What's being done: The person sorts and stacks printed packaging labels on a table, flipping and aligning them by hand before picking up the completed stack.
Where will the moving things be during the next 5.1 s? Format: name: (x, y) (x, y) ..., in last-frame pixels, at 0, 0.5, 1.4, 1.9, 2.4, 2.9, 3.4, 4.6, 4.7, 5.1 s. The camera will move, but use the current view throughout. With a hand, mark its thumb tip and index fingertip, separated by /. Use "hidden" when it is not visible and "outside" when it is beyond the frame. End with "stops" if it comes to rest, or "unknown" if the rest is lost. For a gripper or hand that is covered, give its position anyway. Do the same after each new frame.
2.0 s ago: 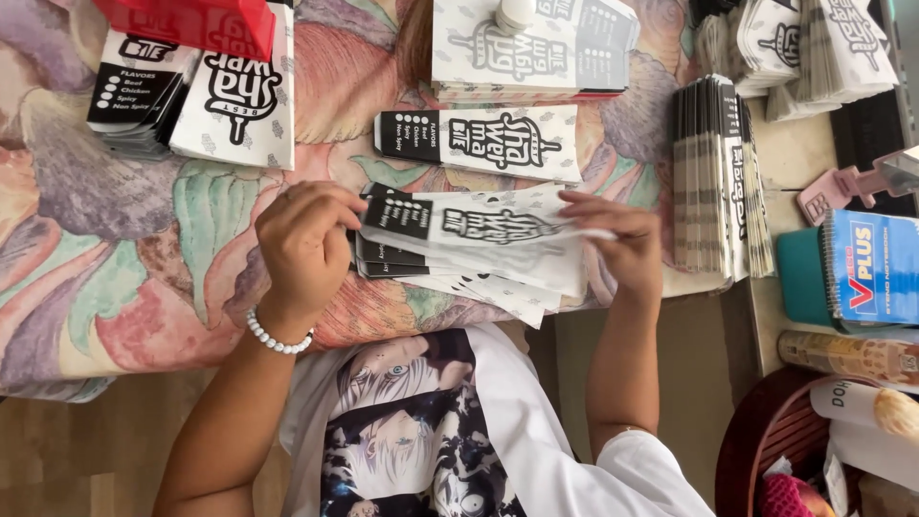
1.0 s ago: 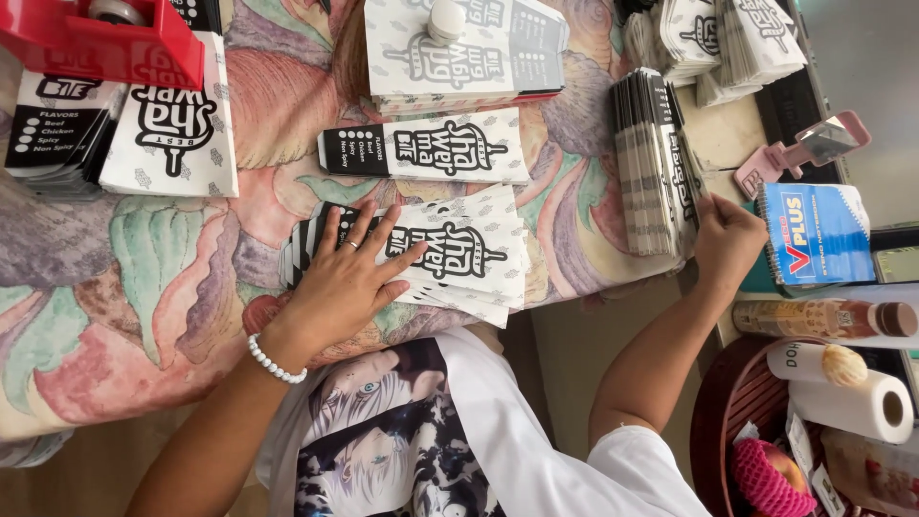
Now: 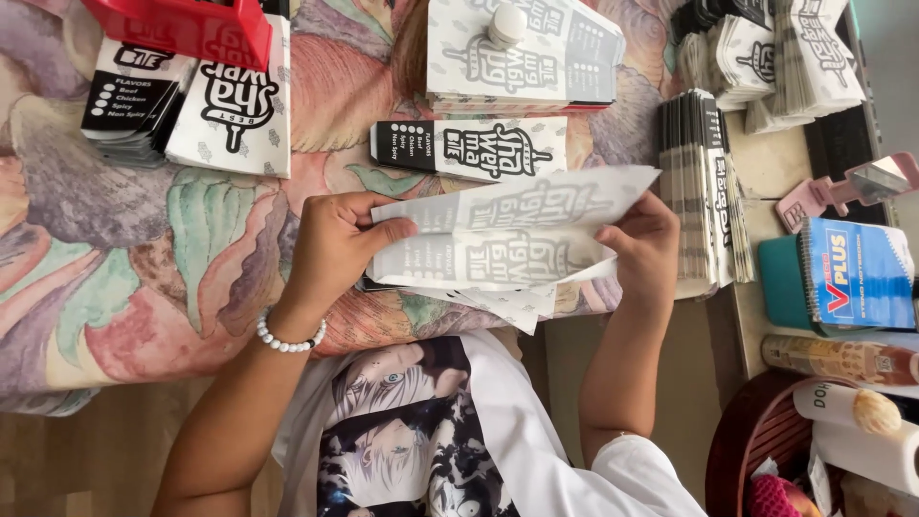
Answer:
small bunch of printed labels: (510, 230) (539, 240) (621, 206) (479, 245) (460, 263) (460, 263) hidden hidden hidden hidden
small bunch of printed labels: hidden hidden hidden hidden (737, 187) (729, 193) (535, 230) (499, 243) (499, 243) (496, 225)
left hand: (410, 227)/(404, 215) (382, 229)/(381, 212) (362, 243)/(385, 246) (340, 227)/(381, 229) (465, 254)/(469, 198) (460, 249)/(473, 214) (471, 260)/(470, 159) (403, 229)/(383, 209) (402, 228)/(379, 209) (408, 230)/(386, 215)
right hand: (588, 232)/(609, 192) (681, 222)/(685, 218) (756, 214)/(798, 184) (572, 259)/(543, 258) (740, 207)/(770, 190) (747, 223)/(744, 250) (603, 254)/(628, 236) (595, 218)/(614, 212) (595, 220)/(612, 214) (580, 207)/(598, 169)

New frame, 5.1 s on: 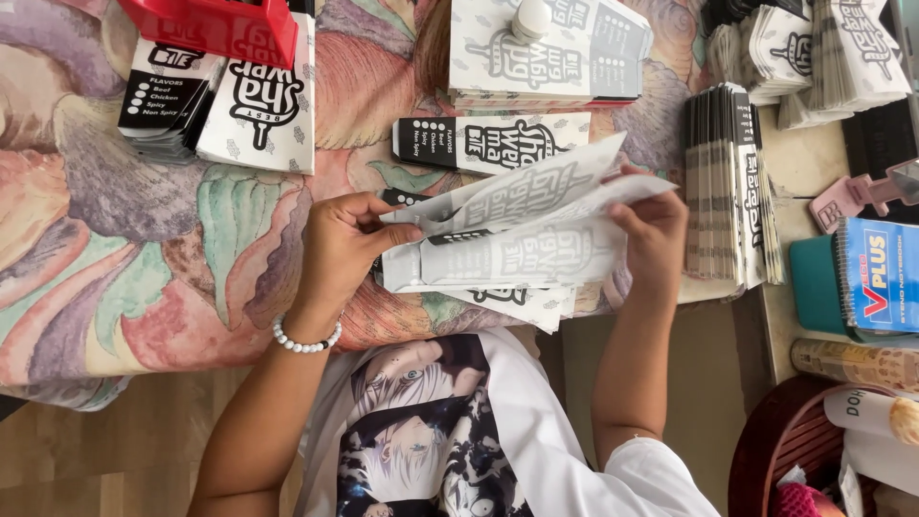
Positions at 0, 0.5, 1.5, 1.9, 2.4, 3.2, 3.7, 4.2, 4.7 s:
small bunch of printed labels: (517, 227) (520, 234) (633, 183) (491, 246) (491, 246) hidden hidden hidden hidden
small bunch of printed labels: hidden hidden hidden hidden (758, 176) (547, 223) (508, 234) (524, 229) (534, 234)
left hand: (429, 231)/(407, 216) (411, 226)/(392, 213) (372, 232)/(412, 236) (392, 205)/(426, 199) (467, 269)/(480, 220) (490, 251)/(491, 185) (436, 218)/(429, 208) (408, 211)/(407, 214) (410, 226)/(408, 209)
right hand: (602, 208)/(621, 170) (638, 202)/(653, 206) (733, 201)/(743, 201) (580, 288)/(563, 247) (745, 223)/(763, 214) (611, 248)/(629, 244) (600, 219)/(624, 201) (666, 210)/(672, 205) (663, 206)/(699, 173)

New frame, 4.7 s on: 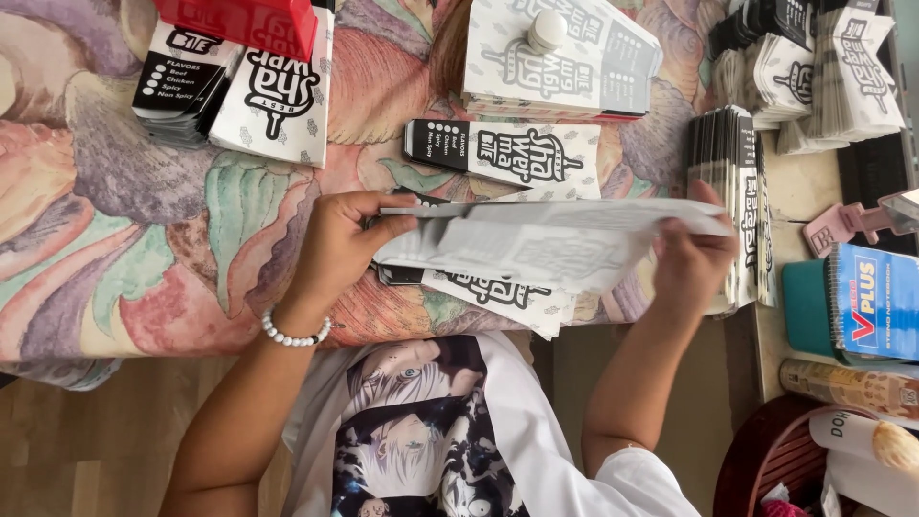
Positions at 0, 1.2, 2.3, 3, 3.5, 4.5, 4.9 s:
small bunch of printed labels: (538, 240) (532, 234) (490, 254) (490, 254) (490, 254) hidden hidden
small bunch of printed labels: hidden (755, 209) (767, 208) (872, 191) (718, 176) (513, 238) (650, 240)
left hand: (417, 224)/(416, 208) (369, 207)/(406, 215) (466, 255)/(488, 222) (433, 199)/(405, 140) (431, 202)/(413, 149) (429, 224)/(419, 192) (390, 236)/(395, 223)
right hand: (663, 221)/(700, 191) (620, 247)/(622, 248) (793, 260)/(804, 259) (910, 264)/(904, 269) (741, 234)/(759, 239) (607, 216)/(622, 211) (766, 237)/(771, 244)

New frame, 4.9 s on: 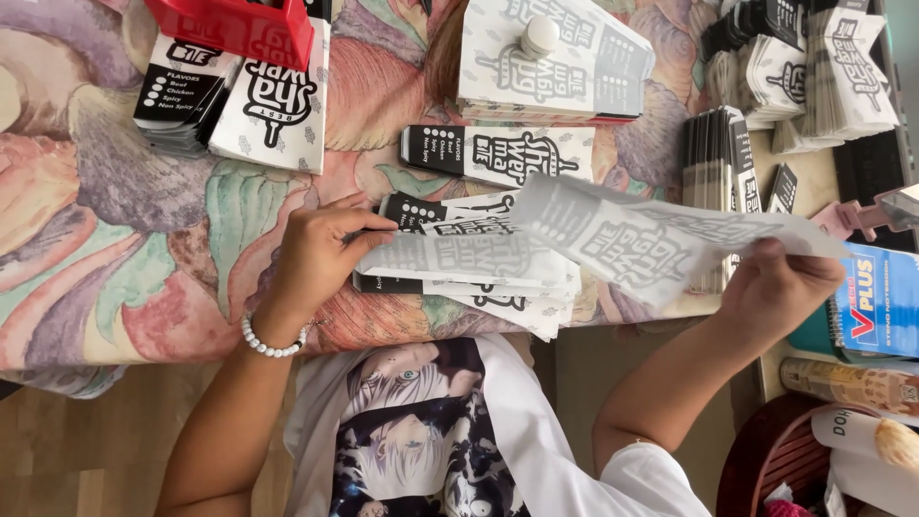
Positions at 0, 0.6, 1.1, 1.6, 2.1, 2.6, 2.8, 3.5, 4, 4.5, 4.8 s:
small bunch of printed labels: (646, 237) (539, 233) (614, 212) (487, 248) (487, 248) (487, 248) hidden hidden hidden hidden hidden
small bunch of printed labels: hidden hidden hidden (775, 231) (766, 212) (774, 202) (627, 203) (526, 212) (518, 240) (620, 224) (549, 240)
left hand: (388, 238)/(392, 225) (442, 220)/(436, 206) (367, 234)/(404, 240) (479, 245)/(481, 198) (471, 265)/(491, 216) (473, 245)/(474, 195) (485, 223)/(471, 136) (450, 202)/(441, 189) (422, 225)/(410, 212) (338, 229)/(402, 209) (429, 218)/(438, 201)
right hand: (761, 231)/(767, 238) (656, 217)/(670, 182) (718, 223)/(732, 218) (650, 259)/(677, 204) (746, 247)/(769, 233) (797, 256)/(831, 238) (700, 260)/(731, 232) (608, 278)/(646, 174) (622, 224)/(637, 218) (725, 232)/(744, 213) (622, 217)/(638, 219)

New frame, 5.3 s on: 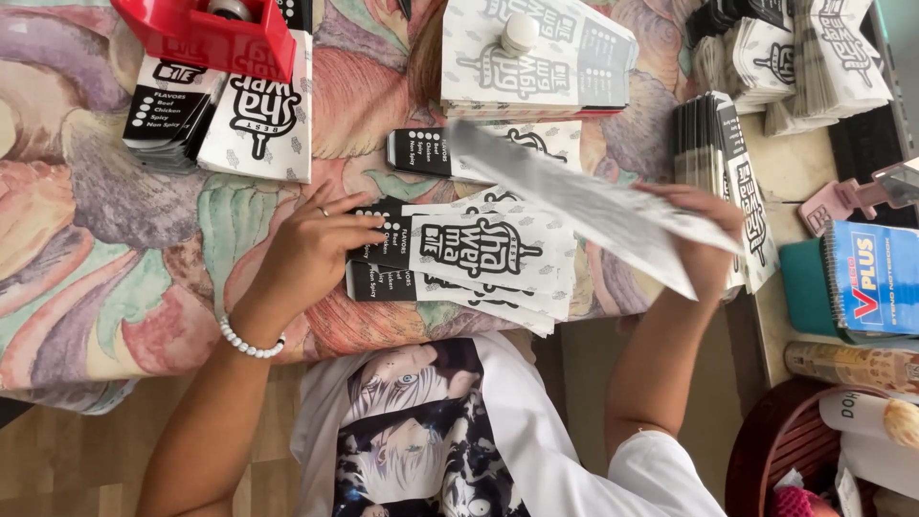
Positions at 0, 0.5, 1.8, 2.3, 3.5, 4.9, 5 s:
stack of black-and-white printed labels: (462, 261) (462, 261) (466, 286) (509, 227) (519, 256) (498, 215) (495, 209)
small bunch of printed labels: (589, 201) (472, 248) hidden hidden hidden hidden hidden
left hand: (346, 236)/(383, 240) (430, 321)/(465, 202) (422, 301)/(461, 230) (485, 301)/(420, 184) (531, 316)/(471, 178) (500, 252)/(469, 166) (494, 254)/(472, 175)
right hand: (674, 217)/(661, 208) (556, 288)/(518, 210) (473, 259)/(467, 237) (522, 241)/(526, 230) (600, 269)/(536, 208) (587, 231)/(532, 139) (586, 226)/(533, 136)

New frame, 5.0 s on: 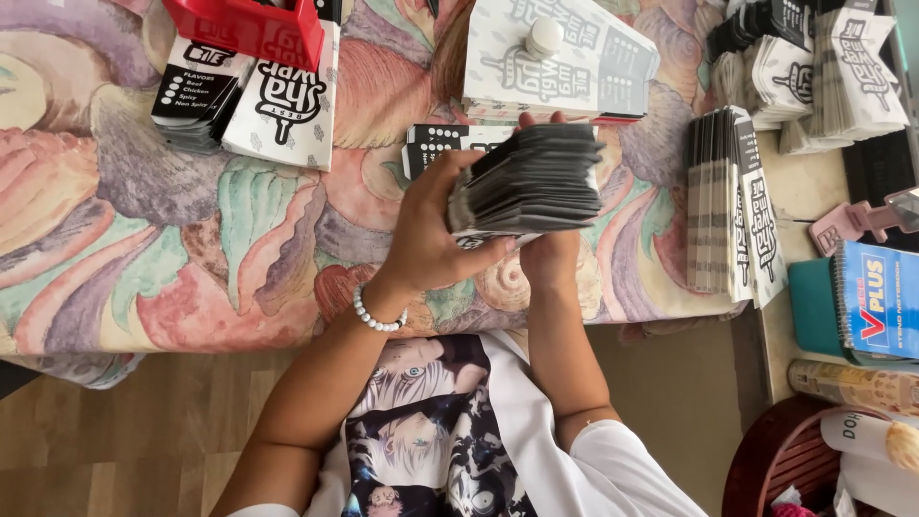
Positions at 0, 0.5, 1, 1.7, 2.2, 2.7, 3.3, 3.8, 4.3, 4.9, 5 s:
stack of black-and-white printed labels: (521, 184) (521, 178) (527, 206) (534, 183) (535, 199) (524, 172) (499, 242) (503, 240) (507, 235) (502, 235) (499, 235)
left hand: (510, 239)/(494, 159) (507, 229)/(484, 148) (501, 219)/(488, 190) (511, 238)/(485, 150) (500, 221)/(487, 181) (506, 211)/(493, 175) (460, 305)/(474, 202) (427, 280)/(436, 225) (425, 277)/(432, 211) (434, 286)/(434, 211) (453, 268)/(433, 178)
right hand: (604, 217)/(554, 126) (582, 250)/(546, 165) (576, 214)/(540, 137) (548, 221)/(529, 186) (546, 228)/(527, 203) (537, 214)/(508, 191) (507, 228)/(476, 209) (546, 284)/(506, 193) (580, 304)/(599, 171) (580, 277)/(604, 172) (573, 232)/(591, 134)

